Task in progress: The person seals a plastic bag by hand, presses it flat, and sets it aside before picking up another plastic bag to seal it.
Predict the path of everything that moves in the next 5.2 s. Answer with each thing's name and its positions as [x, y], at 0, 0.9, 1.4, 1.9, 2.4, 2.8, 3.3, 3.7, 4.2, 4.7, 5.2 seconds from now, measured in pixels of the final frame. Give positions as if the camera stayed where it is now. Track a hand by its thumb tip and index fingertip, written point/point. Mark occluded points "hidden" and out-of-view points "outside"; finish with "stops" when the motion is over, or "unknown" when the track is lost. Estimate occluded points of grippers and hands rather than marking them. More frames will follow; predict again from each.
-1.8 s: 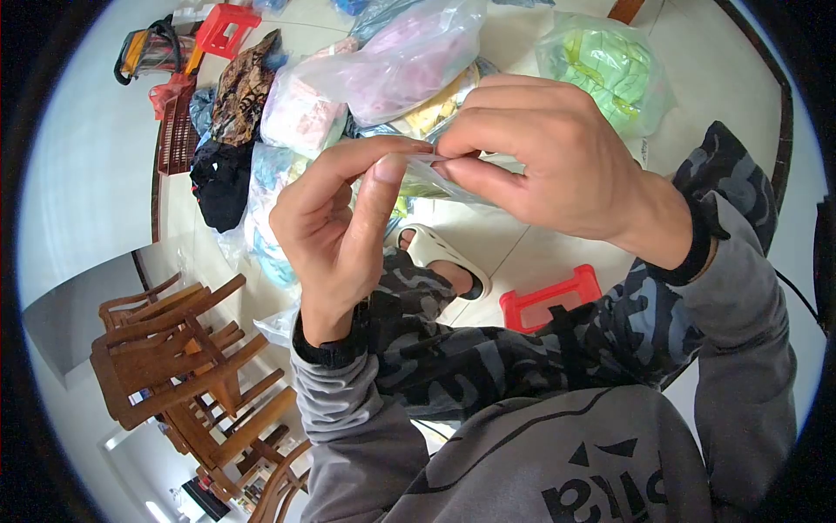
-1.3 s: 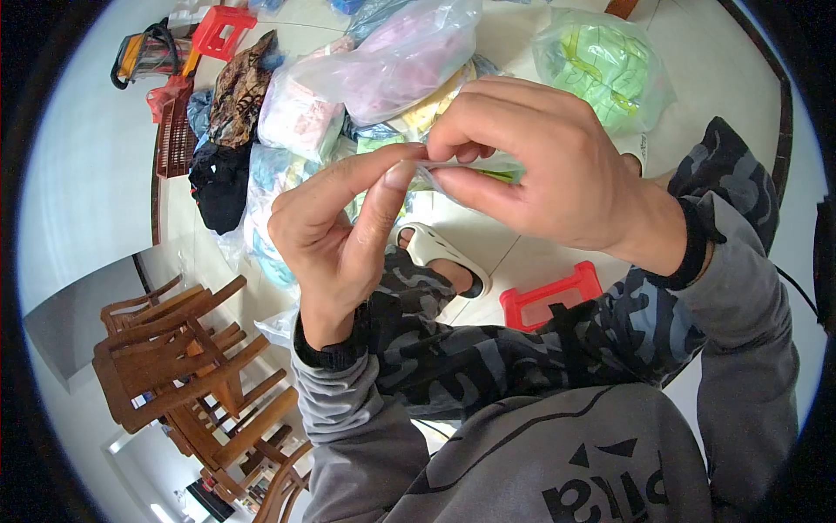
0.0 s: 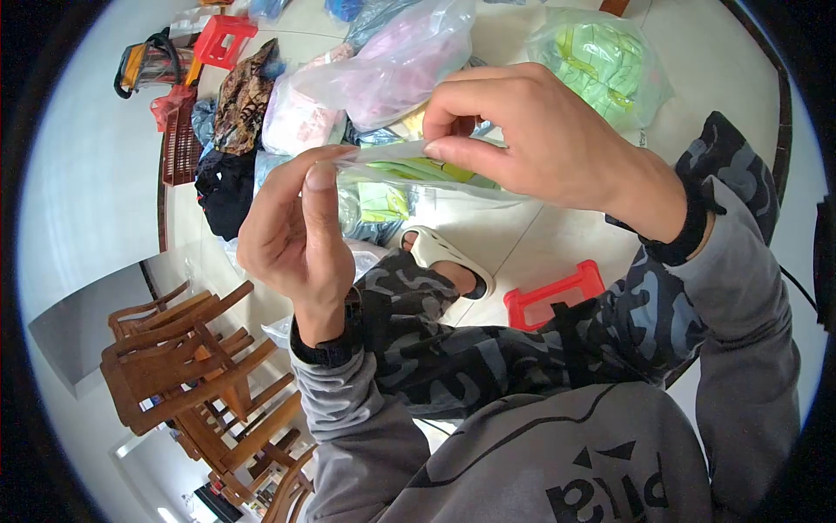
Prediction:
clear zip bag with folded green garment: [421, 173] [391, 159] [375, 149] [379, 158] [388, 160] [474, 148] [494, 230] [468, 195] [473, 200] [476, 182] [463, 189]
left hand: [316, 165]/[325, 147] [242, 192]/[257, 166] [212, 207]/[227, 178] [238, 213]/[253, 185] [267, 217]/[275, 197] [372, 190]/[329, 144] [475, 185]/[457, 158] [451, 168]/[449, 162] [449, 161]/[451, 166] [448, 164]/[446, 169] [442, 160]/[445, 158]
right hand: [445, 151]/[451, 138] [470, 118]/[464, 106] [510, 89]/[512, 85] [491, 92]/[493, 106] [482, 66]/[488, 76] [483, 105]/[490, 100] [483, 169]/[489, 162] [471, 154]/[459, 137] [471, 142]/[462, 130] [472, 140]/[471, 134] [466, 147]/[475, 151]

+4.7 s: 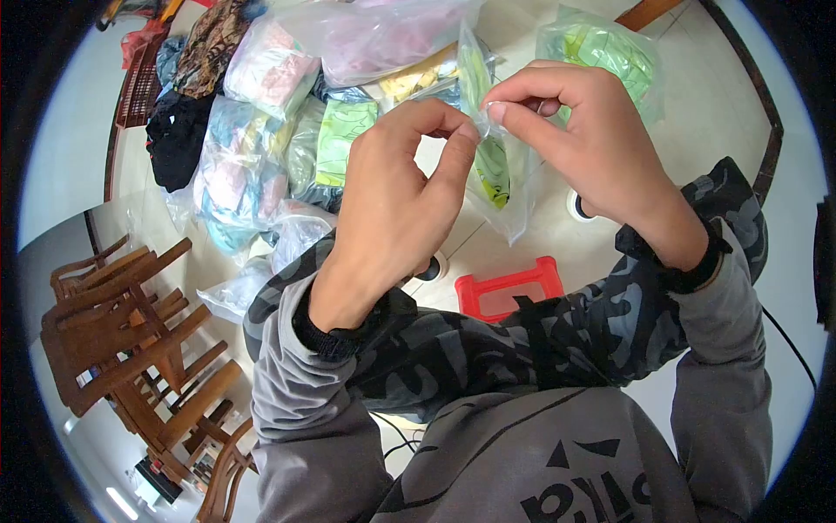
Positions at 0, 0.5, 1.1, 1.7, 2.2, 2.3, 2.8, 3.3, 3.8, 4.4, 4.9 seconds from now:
clear zip bag with folded green garment: [494, 160] [475, 165] [497, 175] [480, 172] [491, 179] [492, 178] [491, 173] [481, 178] [508, 148] [489, 169] [499, 179]
left hand: [468, 132]/[458, 137] [461, 126]/[457, 124] [486, 134]/[487, 119] [479, 142]/[484, 118] [498, 151]/[497, 120] [500, 152]/[498, 120] [480, 131]/[488, 105] [478, 136]/[474, 107] [471, 114]/[451, 104] [465, 124]/[455, 108] [468, 123]/[459, 120]
right hand: [503, 111]/[498, 104] [495, 117]/[497, 125] [498, 107]/[498, 121] [507, 94]/[497, 127] [518, 92]/[510, 121] [515, 89]/[509, 122] [511, 84]/[502, 116] [507, 81]/[495, 113] [500, 113]/[502, 97] [499, 115]/[496, 99] [503, 114]/[512, 109]

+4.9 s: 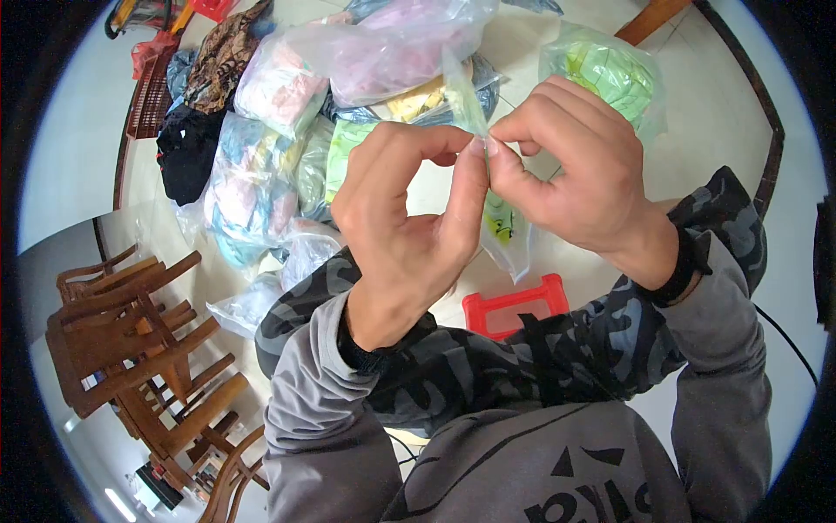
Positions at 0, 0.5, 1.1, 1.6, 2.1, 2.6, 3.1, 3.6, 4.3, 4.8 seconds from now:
clear zip bag with folded green garment: [498, 203] [498, 186] [478, 156] [495, 166] [494, 158] [478, 145] [505, 171] [504, 180] stops
left hand: [469, 150]/[460, 148] [470, 161]/[463, 160] [485, 157]/[462, 165] [495, 171]/[474, 175] [488, 168]/[470, 168] [475, 139]/[448, 110] [482, 123]/[482, 101] [496, 118]/[497, 104] [495, 123]/[499, 117] [499, 129]/[501, 133]
right hand: [502, 141]/[508, 137] [502, 147]/[483, 124] [501, 143]/[484, 120] [507, 130]/[492, 112] [502, 127]/[499, 109] [497, 111]/[490, 96] [501, 109]/[502, 95] [517, 102]/[510, 90] [517, 102]/[524, 99] [516, 111]/[522, 112]

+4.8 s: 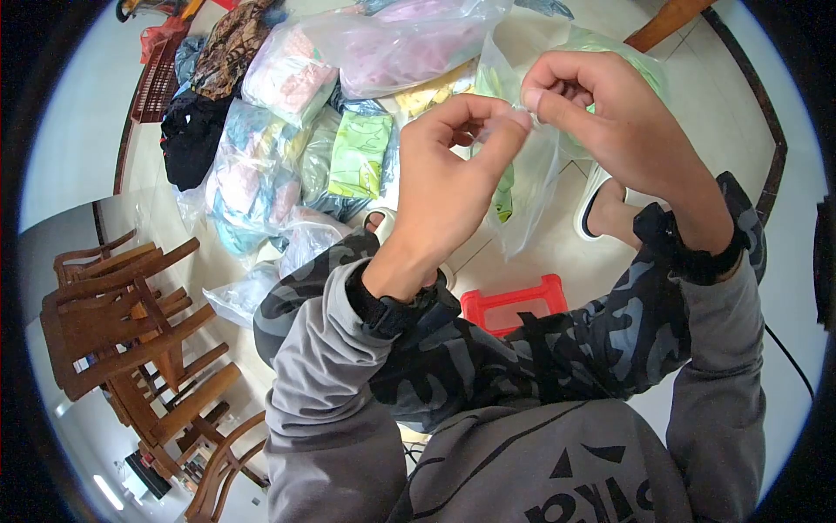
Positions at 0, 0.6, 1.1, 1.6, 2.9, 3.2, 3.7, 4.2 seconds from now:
clear zip bag with folded green garment: [520, 170] [522, 168] [531, 170] [533, 170] [525, 178] stops
left hand: [515, 117]/[516, 122] [515, 118]/[514, 120] [527, 136]/[518, 120] [521, 141]/[518, 123] [516, 124]/[519, 130] [518, 126]/[521, 132] [521, 137]/[521, 141] [517, 135]/[522, 133]
right hand: [532, 99]/[538, 102] [533, 107]/[542, 117] [530, 105]/[536, 112] [530, 104]/[535, 113] [524, 104]/[527, 131] [522, 111]/[528, 131] stops

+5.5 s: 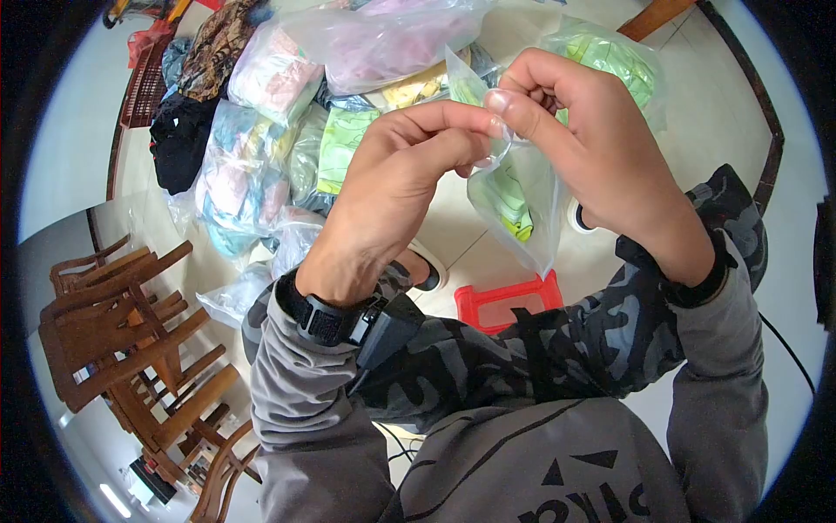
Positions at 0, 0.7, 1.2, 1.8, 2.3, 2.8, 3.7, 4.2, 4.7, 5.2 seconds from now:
clear zip bag with folded green garment: [509, 183] [501, 188] [505, 179] [503, 181] [501, 180] [515, 173] [502, 139] [504, 138] [484, 145] [468, 151]
left hand: [474, 145]/[499, 126] [498, 143]/[504, 131] [491, 146]/[492, 129] [481, 140]/[492, 127] [479, 137]/[497, 125] [474, 126]/[496, 120] [474, 101]/[490, 89] [488, 108]/[485, 96] [479, 124]/[477, 97] [453, 109]/[447, 93]
right hand: [500, 104]/[515, 112] [489, 100]/[491, 125] [493, 98]/[491, 119] [489, 96]/[495, 121] [490, 98]/[491, 121] [497, 88]/[494, 116] [511, 110]/[509, 89] [517, 100]/[516, 90] [516, 113]/[511, 102] [498, 117]/[497, 89]

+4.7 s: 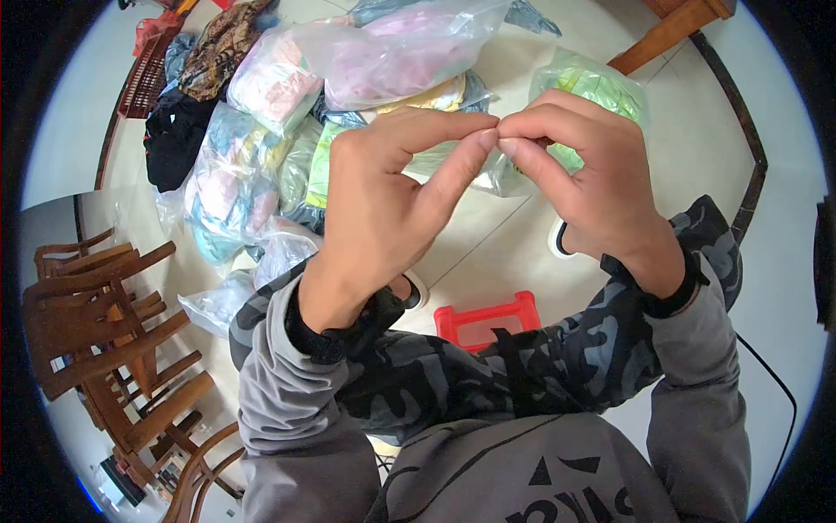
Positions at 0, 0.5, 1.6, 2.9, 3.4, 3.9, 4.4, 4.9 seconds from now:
clear zip bag with folded green garment: [483, 170] [468, 174] [459, 116] [473, 131] [580, 134] hidden outside [179, 352]
left hand: [481, 151]/[481, 126] [458, 136]/[453, 120] [355, 92]/[358, 78] [174, 177]/[196, 160] [68, 200]/[95, 144] unknown
right hand: [513, 143]/[509, 133] [497, 145]/[498, 120] [550, 106]/[571, 100] [660, 73]/[695, 72] unknown

